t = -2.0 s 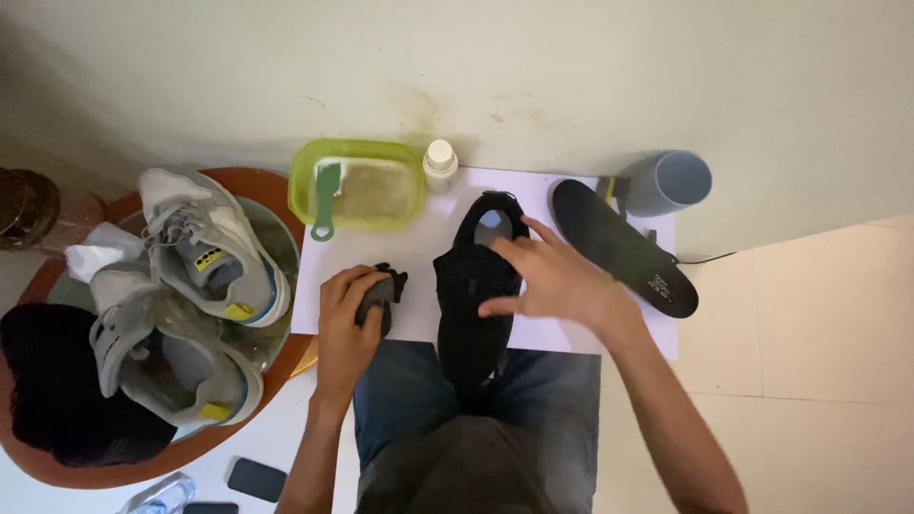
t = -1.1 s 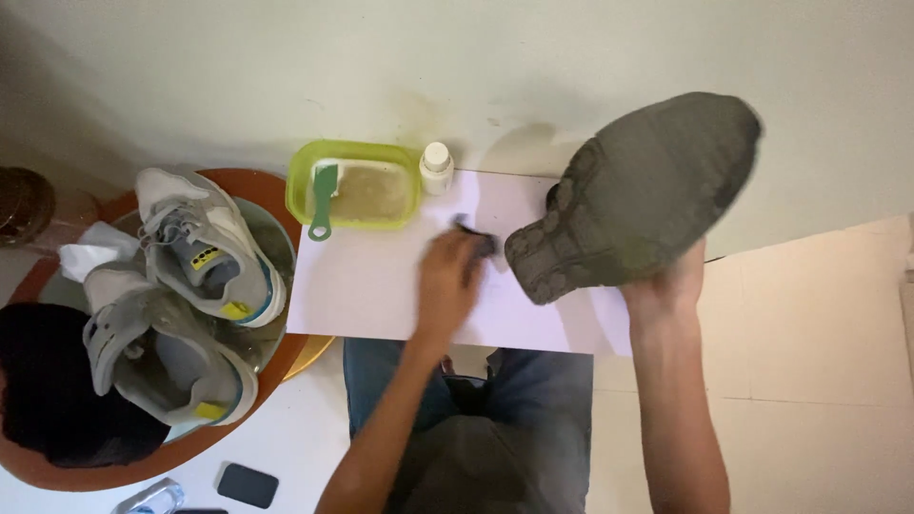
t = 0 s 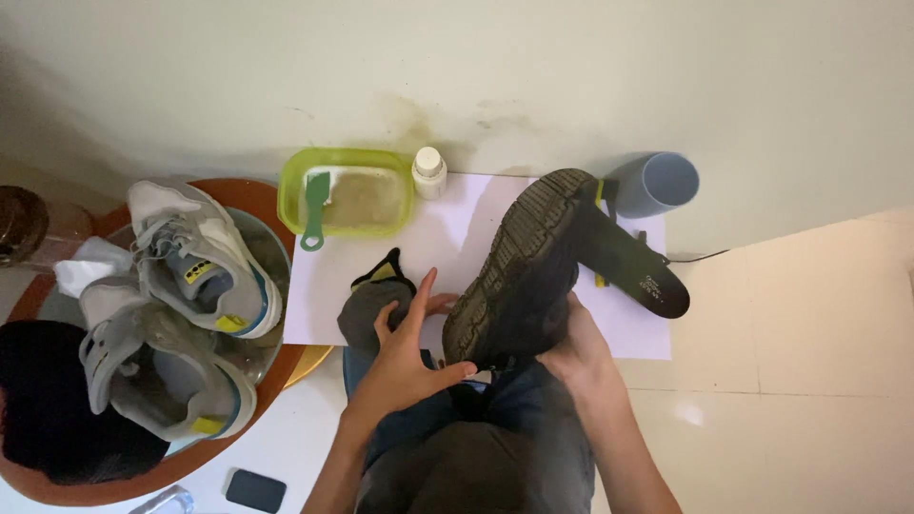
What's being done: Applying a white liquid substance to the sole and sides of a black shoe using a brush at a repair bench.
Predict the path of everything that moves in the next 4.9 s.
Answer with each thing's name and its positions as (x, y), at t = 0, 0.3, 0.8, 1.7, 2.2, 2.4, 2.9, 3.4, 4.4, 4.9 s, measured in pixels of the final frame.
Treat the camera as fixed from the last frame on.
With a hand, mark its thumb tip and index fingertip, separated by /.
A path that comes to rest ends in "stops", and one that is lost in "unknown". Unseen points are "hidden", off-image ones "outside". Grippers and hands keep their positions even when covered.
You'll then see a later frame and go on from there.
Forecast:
black shoe: (521, 278) (514, 265) (519, 290) (505, 273) (490, 267) (492, 270) (486, 274) (480, 293) (495, 269) (510, 260)
grey and yellow cloth: (376, 304) (376, 304) (399, 301) (439, 321) (430, 349) (361, 302) (378, 287) (367, 300) stops
left hand: (480, 373)/(430, 272) (476, 359)/(437, 270) (396, 302)/(405, 273) (447, 326)/(452, 273) (426, 371)/(449, 349) (371, 327)/(371, 302) (399, 310)/(396, 271) (484, 357)/(450, 331) (450, 286)/(450, 252) (313, 225)/(280, 207)
right hand: (570, 267)/(539, 266) (578, 265)/(532, 270) (549, 336)/(532, 333) (544, 310)/(520, 303) (562, 313)/(500, 267) (585, 303)/(518, 261) (593, 276)/(514, 263) (571, 316)/(502, 288) (497, 306)/(536, 274) (521, 270)/(560, 249)

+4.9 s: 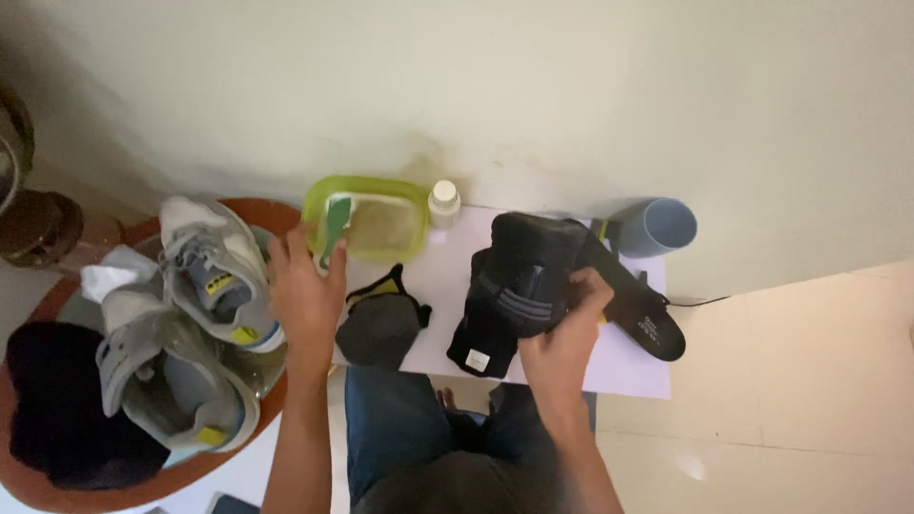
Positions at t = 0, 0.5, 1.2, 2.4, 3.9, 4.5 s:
black shoe: (521, 286) (522, 287) (522, 284) (511, 271) (501, 270) (501, 265)
green brush: (334, 228) (336, 216) (323, 215) (395, 214) (506, 275) (483, 253)
left hand: (337, 244)/(308, 225) (311, 246)/(307, 225) (292, 230)/(299, 258) (350, 243)/(365, 241) (457, 215)/(463, 241) (420, 221)/(438, 231)
right hand: (531, 295)/(569, 278) (536, 300)/(614, 244) (502, 333)/(604, 227) (486, 306)/(576, 217) (468, 293)/(562, 239) (483, 286)/(582, 255)

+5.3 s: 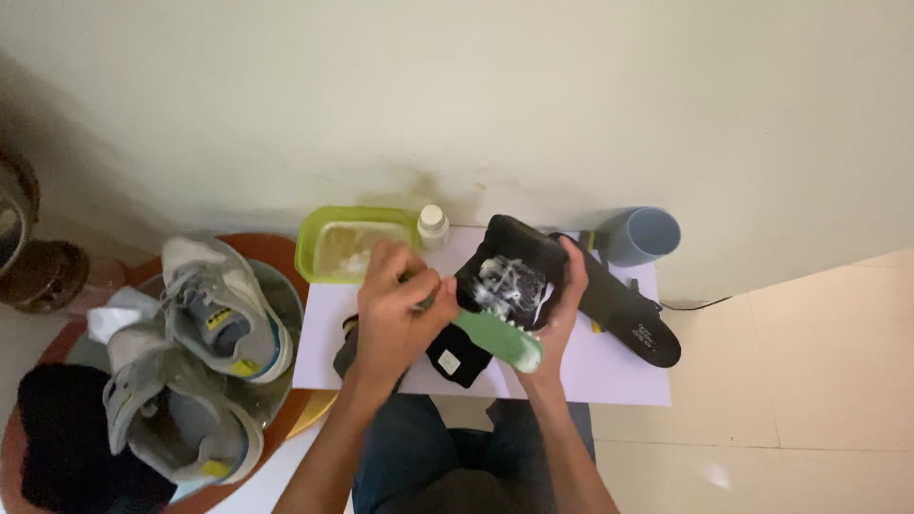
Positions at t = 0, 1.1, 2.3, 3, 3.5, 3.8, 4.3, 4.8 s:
black shoe: (503, 288) (516, 315) (523, 315) (484, 282) (488, 278) (501, 276) (504, 279) (497, 297)
green brush: (488, 333) (478, 321) (479, 337) (463, 296) (443, 298) (427, 273) (432, 275) (438, 301)
left hand: (430, 264)/(418, 291) (439, 261)/(436, 301) (452, 274)/(451, 313) (422, 260)/(412, 284) (399, 265)/(397, 297) (385, 262)/(380, 287) (384, 248)/(381, 294) (419, 245)/(409, 286)
right hand: (472, 314)/(571, 241) (491, 335)/(568, 263) (503, 341)/(578, 261) (454, 305)/(546, 236) (460, 296)/(558, 244) (467, 296)/(568, 243) (469, 291)/(571, 242) (472, 309)/(554, 244)

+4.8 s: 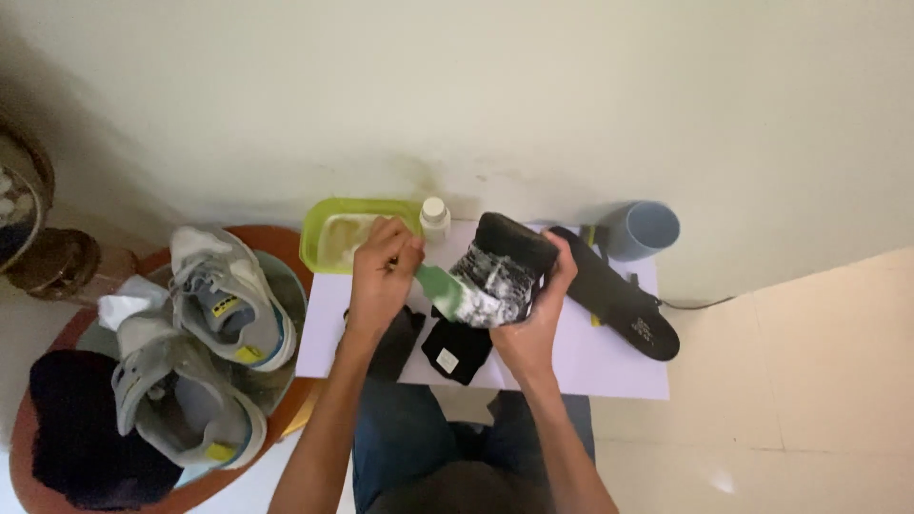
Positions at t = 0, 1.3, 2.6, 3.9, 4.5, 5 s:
black shoe: (494, 283) (483, 265) (488, 271) (504, 293) (493, 301) (489, 302)
grey and yellow cloth: (394, 343) (394, 343) (394, 343) (394, 343) (394, 343) (380, 326)
green brush: (437, 287) hidden (478, 322) (331, 248) (307, 262) (322, 279)
left hand: (419, 232)/(408, 272) (404, 225)/(381, 257) (410, 261)/(403, 293) (307, 252)/(308, 258) (335, 272)/(308, 260) (395, 331)/(392, 302)
right hand: (469, 293)/(550, 232) (442, 284)/(534, 245) (464, 282)/(560, 249) (490, 322)/(563, 244) (482, 328)/(552, 250) (477, 323)/(547, 248)

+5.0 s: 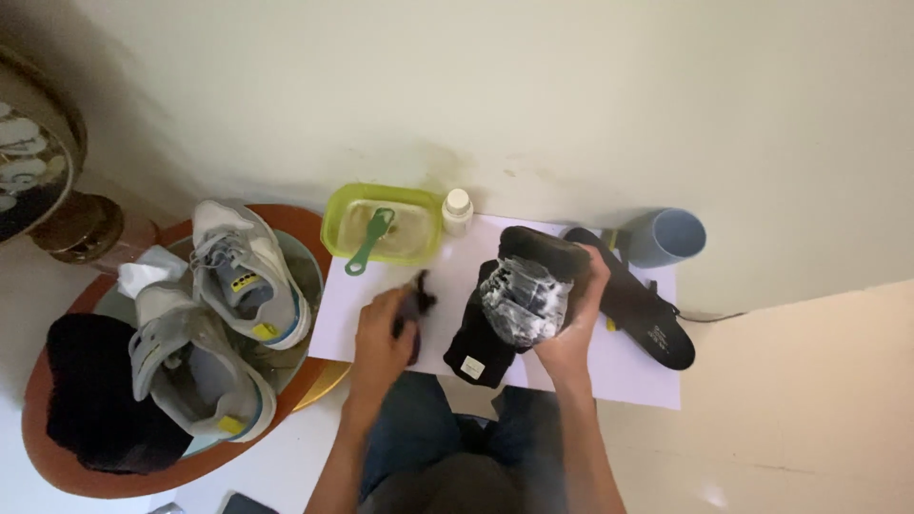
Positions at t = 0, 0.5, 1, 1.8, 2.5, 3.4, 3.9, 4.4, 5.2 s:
black shoe: (518, 297) (497, 306) (513, 271) (531, 267) (521, 282) (550, 245) (535, 273) (523, 303) (542, 272)
grey and yellow cloth: (411, 311) (434, 296) (471, 275) (460, 277) (449, 229) (519, 283) (427, 240) (457, 286) (464, 302)
left hand: (413, 320)/(413, 290) (434, 285)/(425, 245) (502, 304)/(499, 273) (449, 268)/(439, 235) (457, 210)/(444, 195) (514, 270)/(502, 212) (437, 217)/(430, 187) (461, 270)/(478, 226) (481, 299)/(497, 269)
right hand: (505, 317)/(581, 248) (464, 319)/(538, 255) (448, 311)/(524, 232) (475, 303)/(557, 231) (487, 309)/(567, 248) (476, 287)/(573, 256) (488, 302)/(578, 259) (502, 340)/(584, 276) (546, 350)/(590, 260)

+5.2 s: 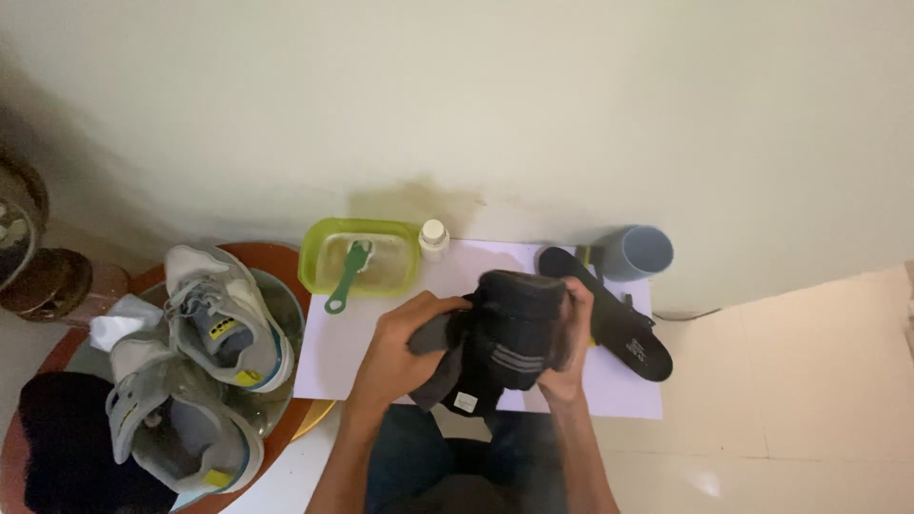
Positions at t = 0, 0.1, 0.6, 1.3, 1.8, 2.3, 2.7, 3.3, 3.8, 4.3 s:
black shoe: (507, 333) (509, 331) (540, 328) (490, 362) (502, 323) (498, 313) stops
grey and yellow cloth: (438, 350) (433, 348) (369, 370) (374, 345) (400, 332) (433, 322) (453, 341) (437, 311) (410, 270) (335, 267)
left hand: (458, 333)/(471, 303) (447, 329)/(460, 301) (375, 347)/(384, 323) (380, 341)/(381, 322) (373, 304)/(393, 292) (419, 276)/(462, 258) (396, 289)/(454, 278) (398, 275)/(446, 275) (353, 281)/(340, 244) (318, 248)/(331, 208)
right hand: (525, 379)/(561, 283) (535, 374)/(570, 287) (590, 327)/(598, 294) (569, 362)/(551, 372) (541, 369)/(532, 364) (489, 374)/(516, 320) (501, 331)/(506, 310) (431, 367)/(478, 267) (409, 258)/(385, 259) (325, 244)/(324, 265)

